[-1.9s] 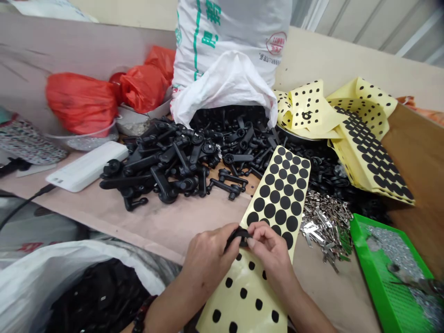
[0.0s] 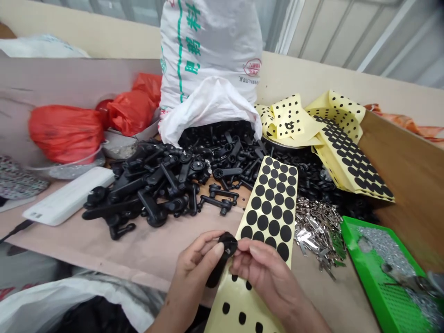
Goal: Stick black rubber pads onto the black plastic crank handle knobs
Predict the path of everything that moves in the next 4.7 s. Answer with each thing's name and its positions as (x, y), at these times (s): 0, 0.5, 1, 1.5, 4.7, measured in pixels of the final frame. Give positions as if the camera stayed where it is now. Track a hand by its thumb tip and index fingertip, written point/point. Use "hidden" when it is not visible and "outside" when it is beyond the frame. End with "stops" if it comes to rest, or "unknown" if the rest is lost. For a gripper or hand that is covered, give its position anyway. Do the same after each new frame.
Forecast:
yellow sheet of black pads: (262, 248) (262, 248) (262, 248) (262, 248) (263, 228)
black plastic crank handle: (221, 259) (237, 261) (239, 269) (244, 268) hidden
black rubber ring pad: (228, 244) (238, 247) (233, 256) (238, 257) hidden
left hand: (224, 243)/(224, 235) (234, 245)/(234, 239) (235, 245)/(239, 246) (235, 251)/(243, 240) (205, 256)/(228, 245)
right hand: (251, 247)/(241, 246) (239, 261)/(232, 235) (240, 266)/(230, 242) (247, 248)/(232, 241) (341, 181)/(338, 170)

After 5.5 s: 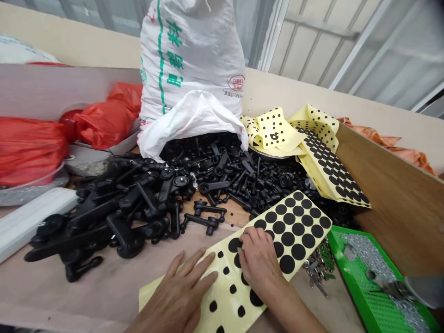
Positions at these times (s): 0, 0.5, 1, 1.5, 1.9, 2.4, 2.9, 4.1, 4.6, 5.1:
yellow sheet of black pads: (244, 264) (242, 265) (243, 265) (252, 267) (252, 267) (252, 267) (252, 267) (252, 267) (252, 267) (244, 279)
black plastic crank handle: (200, 221) (200, 221) (200, 221) (208, 229) (218, 253) (225, 257) (224, 263) (217, 264) (202, 297) hidden
black rubber ring pad: (234, 245) (234, 245) (232, 247) (238, 263) (248, 244) (239, 260) (235, 261) (230, 260) (213, 290) hidden
left hand: (187, 298)/(218, 279) (204, 284)/(224, 268) (216, 262)/(229, 258) (206, 226)/(211, 230) (215, 257)/(218, 265) (226, 267)/(234, 250) (224, 260)/(233, 248) (228, 263)/(230, 253) (210, 305)/(216, 283) unknown
right hand: (244, 249)/(239, 248) (245, 244)/(239, 244) (243, 249)/(241, 257) (244, 260)/(246, 266) (256, 247)/(259, 254) (248, 260)/(251, 265) (245, 262)/(249, 267) (246, 256)/(239, 263) (219, 294)/(207, 288) (250, 258)/(245, 261)

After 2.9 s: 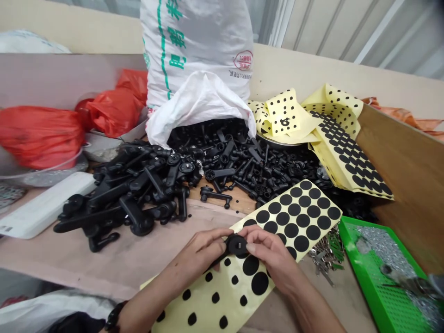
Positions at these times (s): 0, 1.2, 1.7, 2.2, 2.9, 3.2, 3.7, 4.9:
yellow sheet of black pads: (250, 255) (250, 255) (250, 255) (246, 262) (248, 248) (243, 254) (242, 256) (247, 273)
black plastic crank handle: (228, 246) (221, 247) (205, 274) hidden hidden hidden hidden hidden
black rubber ring pad: (237, 245) (232, 244) (214, 269) hidden hidden hidden hidden hidden
black plastic crank handle: (216, 196) (216, 196) (216, 196) (216, 196) (209, 210) (199, 210) (221, 250) (215, 251)
black rubber ring pad: hidden hidden hidden (242, 250) (242, 250) (242, 250) (242, 250) (237, 274)
left hand: (227, 243)/(237, 233) (230, 246)/(233, 237) (212, 282)/(218, 264) unknown
right hand: (247, 246)/(252, 252) (248, 241)/(241, 247) (220, 273)/(210, 267) (254, 244)/(249, 246) (254, 245)/(248, 249) (254, 246)/(250, 252) (254, 246)/(249, 246) (242, 271)/(248, 273)

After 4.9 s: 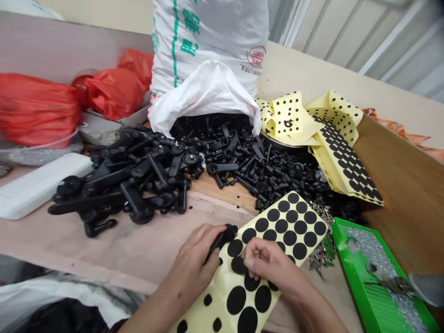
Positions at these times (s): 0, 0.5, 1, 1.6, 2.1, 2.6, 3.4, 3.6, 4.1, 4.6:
yellow sheet of black pads: (248, 265) (239, 272) (237, 274) (238, 272) (234, 274) (234, 275) (240, 272) (238, 271) (252, 270) (252, 270)
black plastic crank handle: (219, 242) (220, 243) (220, 243) (220, 243) (220, 243) (220, 243) (221, 229) (217, 230) (234, 253) (232, 255)
black rubber ring pad: (239, 265) (232, 267) (232, 267) (233, 265) (232, 269) (232, 268) (232, 271) (234, 288) (246, 255) (243, 254)
left hand: (215, 248)/(229, 231) (213, 279)/(233, 271) (218, 280)/(231, 269) (222, 281)/(234, 267) (215, 283)/(230, 275) (219, 283)/(233, 269) (216, 240)/(226, 219) (220, 241)/(225, 218) (236, 262)/(241, 239) (228, 264)/(244, 242)
right hand: (244, 263)/(250, 265) (241, 262)/(241, 266) (243, 263)/(240, 271) (245, 260)/(242, 271) (243, 272)/(242, 284) (243, 270)/(240, 280) (246, 282)/(236, 291) (248, 285)/(247, 294) (258, 257)/(261, 262) (253, 255)/(257, 261)

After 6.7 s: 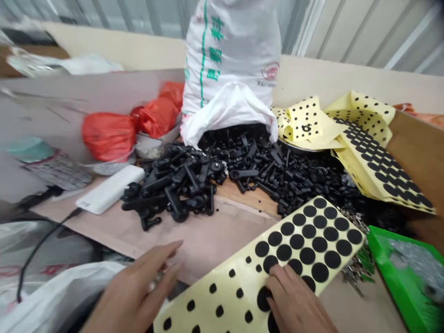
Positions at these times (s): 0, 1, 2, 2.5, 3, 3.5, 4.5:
yellow sheet of black pads: (264, 270) (262, 250) (263, 246) stops
black plastic crank handle: hidden (209, 205) (235, 266) (243, 265) (246, 269) (245, 270) (245, 261)
black rubber ring pad: (264, 298) (264, 298) (271, 267) (270, 260) (263, 257) (259, 258) (254, 258)
right hand: (276, 291)/(266, 297) (273, 256)/(267, 259) (284, 267)/(289, 276) (281, 259)/(284, 266) (273, 258)/(279, 266) (269, 260)/(276, 266) (262, 259)/(270, 266)

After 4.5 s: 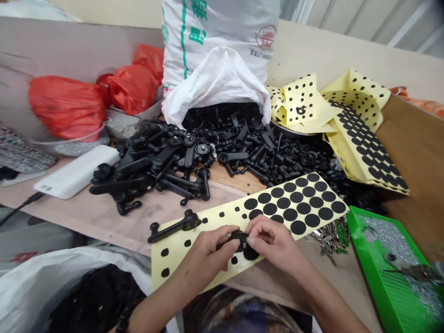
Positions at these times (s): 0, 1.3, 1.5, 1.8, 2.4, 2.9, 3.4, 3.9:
black plastic crank handle: (174, 228) (174, 228) (174, 228) (174, 228) (174, 228) (189, 218) (228, 239) (233, 240)
black rubber ring pad: (251, 253) (251, 253) (251, 253) (251, 253) (249, 252) (251, 266) (245, 241) (245, 240)
right hand: (247, 240)/(255, 247) (265, 249)/(260, 254) (263, 248)/(259, 250) (263, 249)/(258, 256) (260, 258)/(258, 270) (265, 266)/(266, 276) (256, 243)/(260, 250) (256, 241)/(260, 247)

